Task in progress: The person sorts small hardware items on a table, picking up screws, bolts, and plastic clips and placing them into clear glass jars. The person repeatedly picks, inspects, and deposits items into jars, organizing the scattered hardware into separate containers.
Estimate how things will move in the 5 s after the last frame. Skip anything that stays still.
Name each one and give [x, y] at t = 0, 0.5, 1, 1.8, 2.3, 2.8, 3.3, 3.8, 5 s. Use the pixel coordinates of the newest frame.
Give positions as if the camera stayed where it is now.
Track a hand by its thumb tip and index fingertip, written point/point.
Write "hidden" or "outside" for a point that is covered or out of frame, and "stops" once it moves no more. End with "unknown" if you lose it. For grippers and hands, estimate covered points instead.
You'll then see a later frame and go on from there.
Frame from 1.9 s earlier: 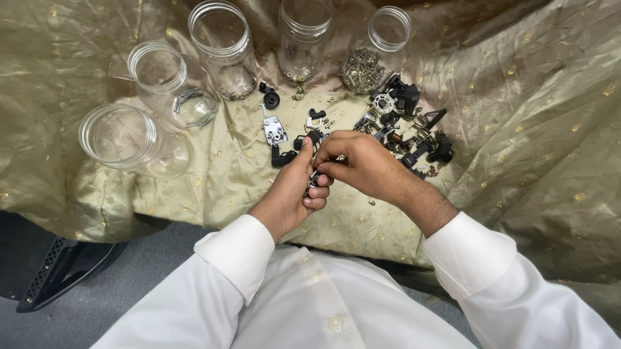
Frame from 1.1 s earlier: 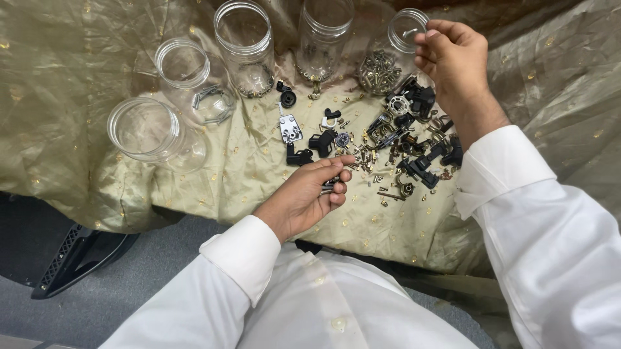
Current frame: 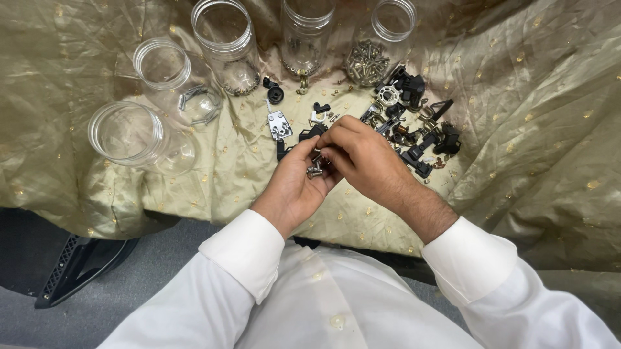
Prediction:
handful of silver screws: [316, 167] [317, 165] [320, 169] [321, 152] [311, 148] [315, 143] [320, 138] [324, 133] [326, 154]
thin silver screw: hidden hidden hidden hidden hidden hidden hidden [354, 98] outside
left hand: [314, 138]/[327, 139] [321, 140]/[330, 138] [323, 141]/[337, 142] [326, 124]/[344, 131] [318, 124]/[334, 120] [400, 101]/[408, 104] [363, 111]/[377, 83] [318, 108]/[330, 115] [337, 133]/[352, 127]
right hand: [327, 153]/[324, 145] [340, 138]/[334, 131] [384, 17]/[384, 13] [346, 117]/[346, 115] outside [372, 102]/[355, 104] [371, 114]/[355, 111] [361, 102]/[347, 92] outside

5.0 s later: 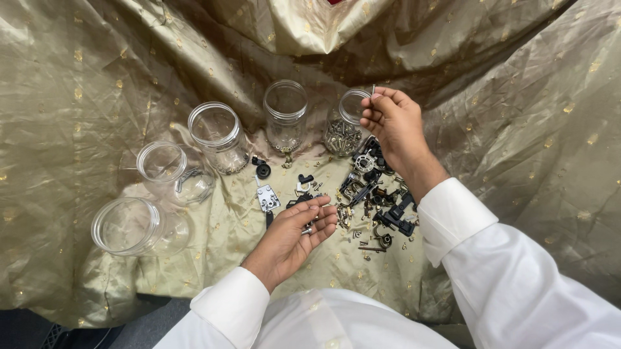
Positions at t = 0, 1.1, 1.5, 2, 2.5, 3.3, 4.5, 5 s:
handful of silver screws: [308, 226] [309, 225] [312, 228] [308, 228] [320, 223] [340, 215] [318, 212] [319, 217]
left hand: [315, 207]/[328, 200] [314, 199]/[320, 208] [319, 201]/[320, 211] [316, 201]/[316, 209] [345, 197]/[348, 200] [321, 189]/[330, 184] [312, 192]/[326, 195] [338, 197]/[343, 187]
right hand: [375, 97]/[372, 89] [327, 200]/[324, 199] [330, 198]/[326, 198] [329, 203]/[325, 198] [351, 192]/[335, 192] [344, 196]/[333, 193] [376, 87]/[373, 77] [343, 189]/[326, 188]

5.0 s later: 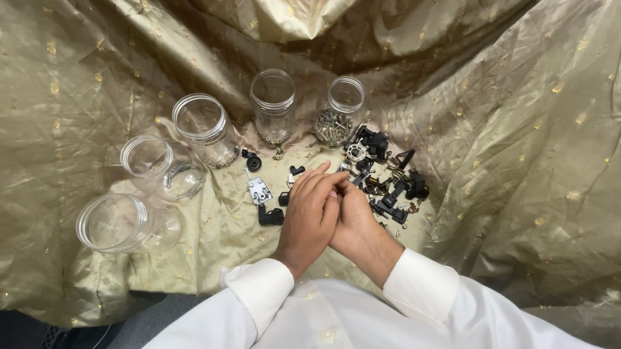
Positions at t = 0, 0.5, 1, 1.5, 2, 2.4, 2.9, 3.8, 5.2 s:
left hand: [327, 186]/[332, 176] [287, 186]/[303, 184] [314, 201]/[326, 196] [321, 199]/[332, 193] [311, 193]/[318, 208] [309, 203]/[320, 195] [306, 189]/[315, 185] [304, 193]/[315, 194] [308, 271]/[313, 264]
right hand: [333, 178]/[315, 177] [299, 204]/[285, 191] [358, 82]/[356, 88] [362, 69]/[360, 55] [315, 195]/[308, 188] [362, 106]/[362, 96] [313, 180]/[305, 177] [365, 77]/[367, 74] [346, 129]/[338, 125]

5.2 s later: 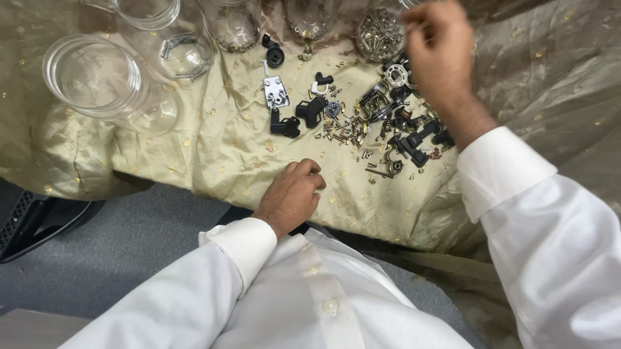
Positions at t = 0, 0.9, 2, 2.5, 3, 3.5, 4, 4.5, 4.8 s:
left hand: [315, 195]/[321, 188] [314, 186]/[318, 186] [305, 172]/[312, 174] stops
right hand: [411, 33]/[403, 24] [389, 122]/[387, 125] [344, 150]/[345, 145] [384, 119]/[381, 119] outside [359, 112]/[345, 114] [352, 137]/[357, 121] [350, 130]/[348, 116] [345, 132]/[345, 124]

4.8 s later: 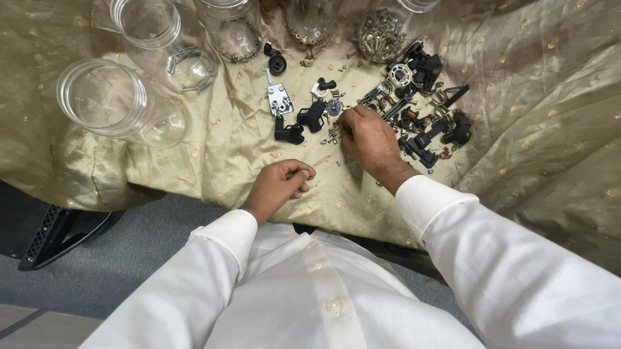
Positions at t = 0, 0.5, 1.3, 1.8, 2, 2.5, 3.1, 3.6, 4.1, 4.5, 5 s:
small silver screw: hidden hidden hidden hidden hidden hidden hidden hidden [321, 116] outside hidden
left hand: [305, 174]/[312, 175] [319, 148]/[321, 145] [146, 3]/outside [320, 172]/[321, 164] [318, 177]/[321, 168] [316, 175]/[318, 169] [317, 167]/[320, 163] [317, 142]/[329, 135] [305, 114]/[318, 112] outside outside
right hand: [344, 133]/[343, 124] [324, 148]/[324, 141] [348, 140]/[341, 137] [341, 137]/[336, 132] [332, 135]/[329, 129] [334, 142]/[340, 135] [349, 123]/[349, 126] [333, 140]/[335, 141] [341, 124]/[331, 121] [354, 140]/[346, 145] [355, 147]/[348, 153]

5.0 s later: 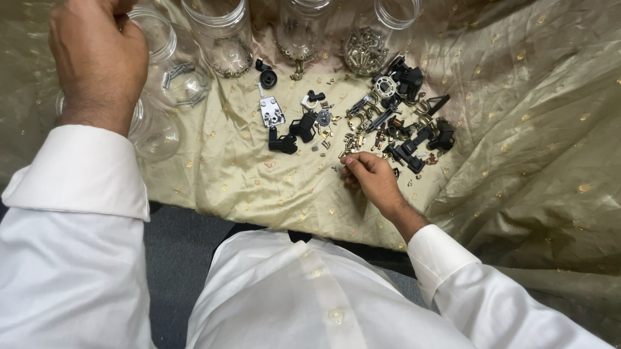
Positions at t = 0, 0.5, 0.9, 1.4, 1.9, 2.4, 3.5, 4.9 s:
black L-shaped plastic clip: [281, 143] [277, 135] [275, 130] [261, 131] stops
flat grey metal bar: [381, 120] [381, 120] [381, 120] [393, 111] [391, 114] hidden [388, 116] [388, 116]
left hand: [123, 24]/[135, 5] [295, 131]/[297, 109] [271, 147]/[284, 125] [310, 179]/[322, 167] [290, 191]/[296, 186] [291, 193]/[295, 190] [281, 189]/[285, 186] [290, 188]/[290, 183]
right hand: [348, 159]/[342, 165] [354, 151]/[347, 144] [372, 140]/[366, 128] [390, 130]/[389, 123] [396, 115]/[396, 113] [363, 120]/[366, 116] [205, 60]/[197, 57] [361, 151]/[366, 149]

